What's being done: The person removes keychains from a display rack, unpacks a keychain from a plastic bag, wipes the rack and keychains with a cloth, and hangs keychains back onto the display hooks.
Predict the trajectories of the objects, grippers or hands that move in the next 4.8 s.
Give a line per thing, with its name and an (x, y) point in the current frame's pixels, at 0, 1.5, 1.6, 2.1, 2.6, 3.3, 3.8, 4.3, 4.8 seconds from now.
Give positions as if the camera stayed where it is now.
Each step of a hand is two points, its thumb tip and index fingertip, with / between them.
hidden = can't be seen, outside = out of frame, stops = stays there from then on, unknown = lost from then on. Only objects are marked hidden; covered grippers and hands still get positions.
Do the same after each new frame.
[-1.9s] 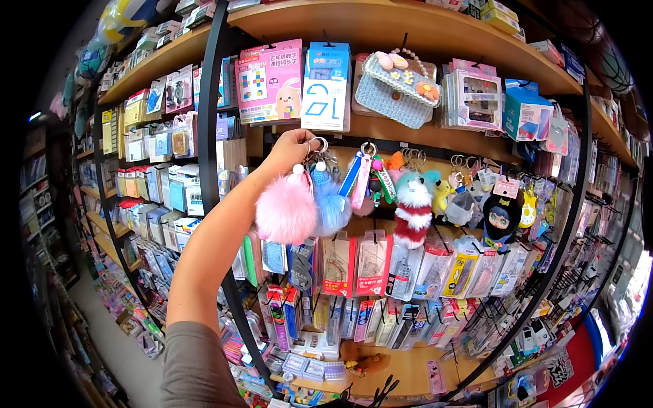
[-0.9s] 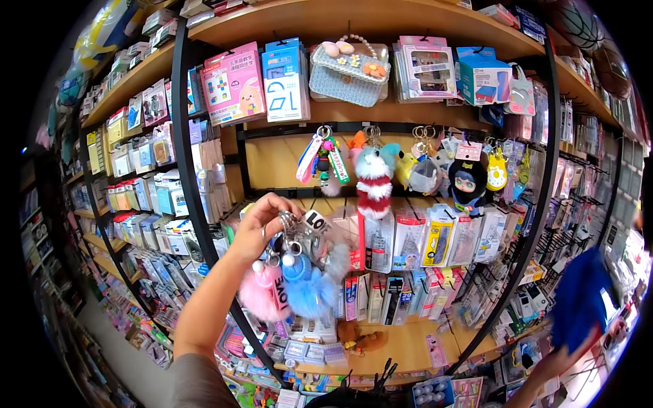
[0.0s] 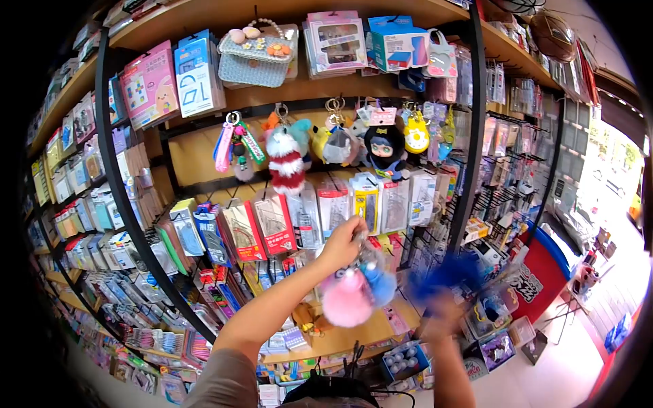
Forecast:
bunch of pom-pom keychains: (355, 284) (411, 269) (404, 272) (411, 270) (408, 266) (383, 288) (352, 296) (350, 295) (360, 293)
blue cloth: (447, 277) (435, 376) (438, 364) (402, 310) (590, 285) (427, 281) (584, 257) (514, 253) (440, 334)
left hand: (361, 238)/(363, 231) (401, 245)/(401, 249) (399, 242)/(395, 247) (399, 242)/(402, 248) (389, 239)/(395, 242) (385, 257)/(389, 253) (359, 254)/(355, 262) (358, 253)/(350, 261) (373, 245)/(375, 246)
right hand: (445, 308)/(447, 301) (430, 352)/(425, 345) (448, 340)/(446, 333) (417, 336)/(413, 330) (540, 287)/(550, 275) (463, 320)/(466, 313) (540, 303)/(558, 289) (523, 296)/(533, 278) (453, 324)/(452, 310)

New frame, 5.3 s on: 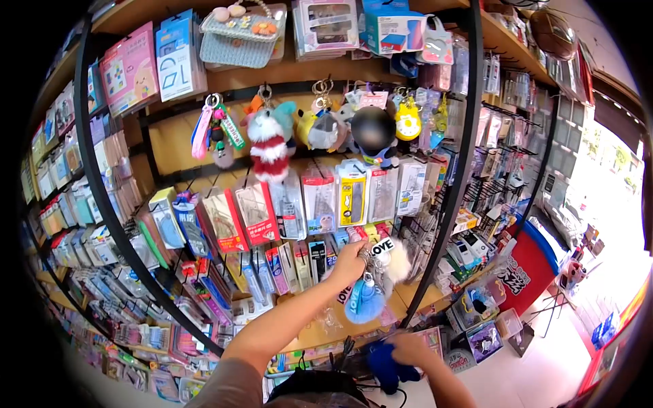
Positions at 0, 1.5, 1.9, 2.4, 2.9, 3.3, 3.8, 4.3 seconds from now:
bunch of pom-pom keychains: (368, 289) (346, 304) (335, 322) (342, 339) (343, 338) (326, 335) (310, 330) (292, 332)
white pom-pom keychain: (394, 261) (380, 286) (369, 334) (369, 361) (369, 362) (356, 352) (338, 354) (304, 366)
blue cloth: (390, 365) (500, 278) (450, 308) (377, 333) (568, 297) (445, 316) (432, 285) (361, 335)
left hand: (370, 245)/(370, 247) (358, 267)/(357, 244) (351, 292)/(348, 244) (349, 339)/(332, 308) (353, 343)/(335, 325) (338, 316)/(319, 306) (320, 309)/(298, 298) (316, 322)/(294, 284)
right hand: (400, 350)/(392, 342) (523, 314)/(530, 295) (460, 300)/(450, 291) (417, 326)/(409, 323) (496, 310)/(504, 300) (452, 311)/(443, 304) (449, 274)/(447, 257) (382, 343)/(375, 339)

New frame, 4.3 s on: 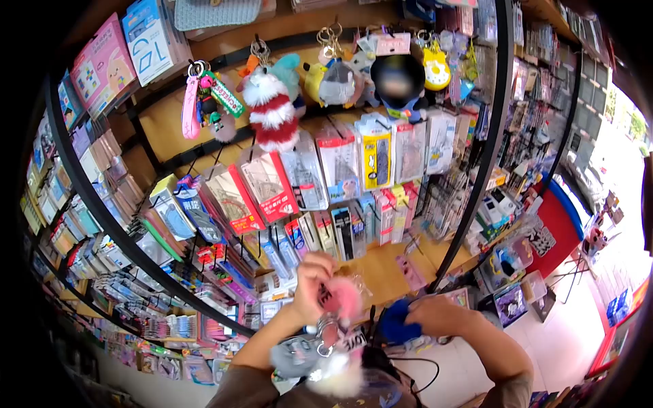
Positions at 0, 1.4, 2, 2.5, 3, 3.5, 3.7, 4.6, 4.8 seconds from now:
bunch of pom-pom keychains: (322, 337) (318, 344) (311, 325) (281, 316) (278, 337) (285, 333) (298, 333) (277, 344) (278, 344)
white pom-pom keychain: (339, 375) (339, 368) (338, 316) (278, 287) (270, 315) (277, 303) (296, 296) (270, 303) (268, 303)
blue cloth: (398, 321) (487, 274) (447, 303) (395, 267) (380, 264) (371, 271) stops
clear plastic bag: (354, 285) (354, 285) (354, 285) (354, 285) (354, 285) (356, 289) (335, 288) (295, 273) (296, 276)
left hand: (349, 321)/(320, 278) (323, 325)/(310, 272) (277, 276)/(283, 264) (239, 301)/(246, 302) (236, 331)/(243, 329) (247, 325)/(254, 317) (258, 320)/(270, 312) (238, 338)/(254, 325) (236, 338)/(251, 325)
right hand: (422, 330)/(413, 326) (462, 298)/(451, 290) (424, 300)/(419, 296) (401, 264)/(403, 260) (373, 295)/(373, 282) (362, 288)/(365, 291) (335, 286)/(339, 290) (290, 293)/(303, 296) (292, 295)/(307, 296)

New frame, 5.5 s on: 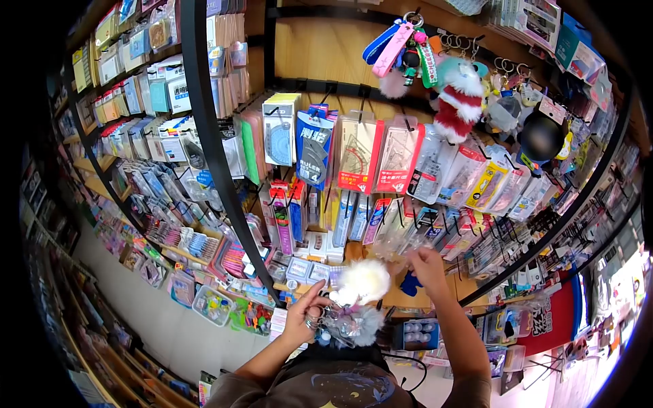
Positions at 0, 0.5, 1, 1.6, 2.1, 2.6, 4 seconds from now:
bunch of pom-pom keychains: (348, 322) (345, 329) (343, 327) (343, 328) (331, 333) (337, 317) (301, 325)
white pom-pom keychain: (363, 282) (368, 303) (355, 298) (350, 295) (334, 280) (332, 276) (367, 289)
clear plastic bag: (395, 245) (387, 251) (363, 270) (372, 266) (336, 274) (348, 246) (298, 277)
left hand: (319, 309)/(322, 284) (326, 316)/(331, 303) (326, 309)/(327, 307) (329, 312)/(330, 310) (341, 327)/(345, 322) (319, 316)/(319, 302) (278, 283)/(284, 286)
right hand: (408, 252)/(407, 262) (410, 250)/(403, 256) (388, 270)/(382, 273) (392, 276)/(380, 278) (360, 285)/(349, 289) (368, 265)/(364, 271) (438, 291)/(416, 298)

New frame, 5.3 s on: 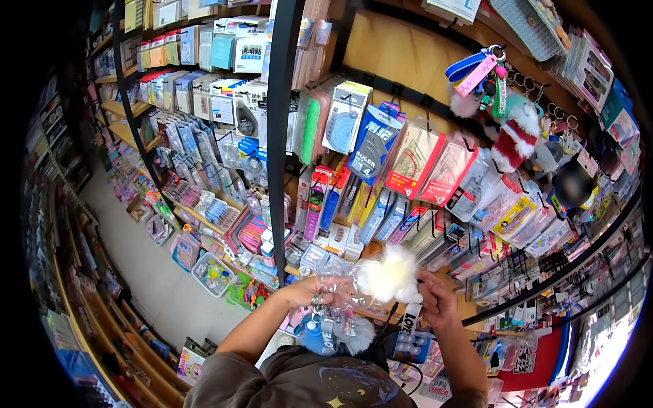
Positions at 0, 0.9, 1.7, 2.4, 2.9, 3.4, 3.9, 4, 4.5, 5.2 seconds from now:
bunch of pom-pom keychains: (334, 329) (333, 331) (350, 333) (356, 330) (362, 333) (355, 333) (353, 326) (354, 326) (353, 323) (339, 330)
white pom-pom keychain: (388, 275) (371, 310) (381, 299) (368, 270) (375, 261) (369, 275) (351, 263) (352, 263) (352, 261) (346, 264)
clear plastic bag: (339, 284) (367, 317) (378, 296) (366, 262) (370, 268) (371, 270) (360, 264) (362, 265) (361, 260) (342, 253)
left hand: (333, 299)/(350, 283) (348, 299)/(355, 292) (362, 323)/(377, 280) (363, 297)/(364, 268) (364, 307)/(362, 264) (367, 296)/(369, 266) (349, 279)/(353, 255) (351, 280)/(354, 255) (354, 277)/(349, 250) (328, 272)/(341, 255)
right hand: (430, 282)/(416, 275) (394, 330)/(390, 326) (405, 298)/(406, 299) (398, 284)/(398, 280) (406, 277)/(407, 278) (391, 285)/(392, 280) (425, 273)/(418, 265) (420, 277)/(416, 269) (404, 286)/(409, 278) (386, 298)/(393, 289)

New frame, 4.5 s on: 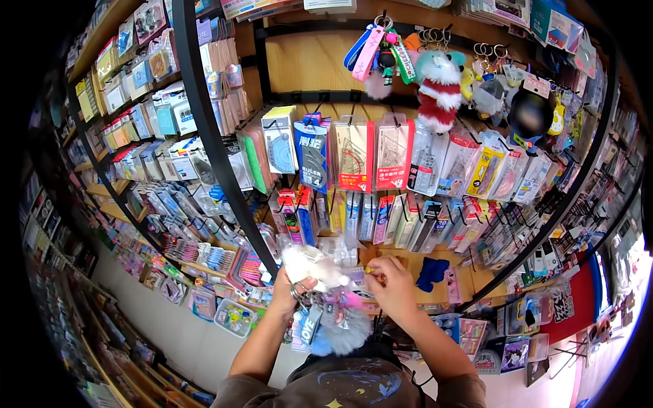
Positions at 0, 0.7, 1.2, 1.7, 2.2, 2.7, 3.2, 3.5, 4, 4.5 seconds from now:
bunch of pom-pom keychains: (331, 323) (322, 332) (323, 336) (298, 314) (294, 310) (283, 296) (267, 271) (273, 270) (286, 290) (328, 304)
white pom-pom keychain: (312, 267) (305, 271) (328, 274) (361, 265) (330, 294) (320, 255) (291, 238) (277, 230) (279, 243) (315, 265)
clear plastic bag: (320, 264) (304, 262) (329, 269) (359, 262) (333, 303) (320, 249) (271, 240) (276, 229) (278, 242) (316, 264)
left hand: (315, 281)/(310, 258) (292, 282)/(308, 264) (302, 287)/(316, 258) (298, 288)/(295, 262) (303, 255)/(299, 234) (281, 229)/(273, 231) (241, 242)/(238, 232) (240, 237)/(241, 231) (246, 254)/(243, 256) (293, 270)/(278, 260)
right hand: (370, 277)/(372, 268) (349, 293)/(353, 283) (351, 258)/(353, 256) (368, 233)/(374, 233) (303, 251)/(311, 241) (336, 224)/(342, 220) (427, 267)/(428, 269) (444, 279)/(449, 275) (429, 284)/(436, 273) (427, 282)/(432, 273)

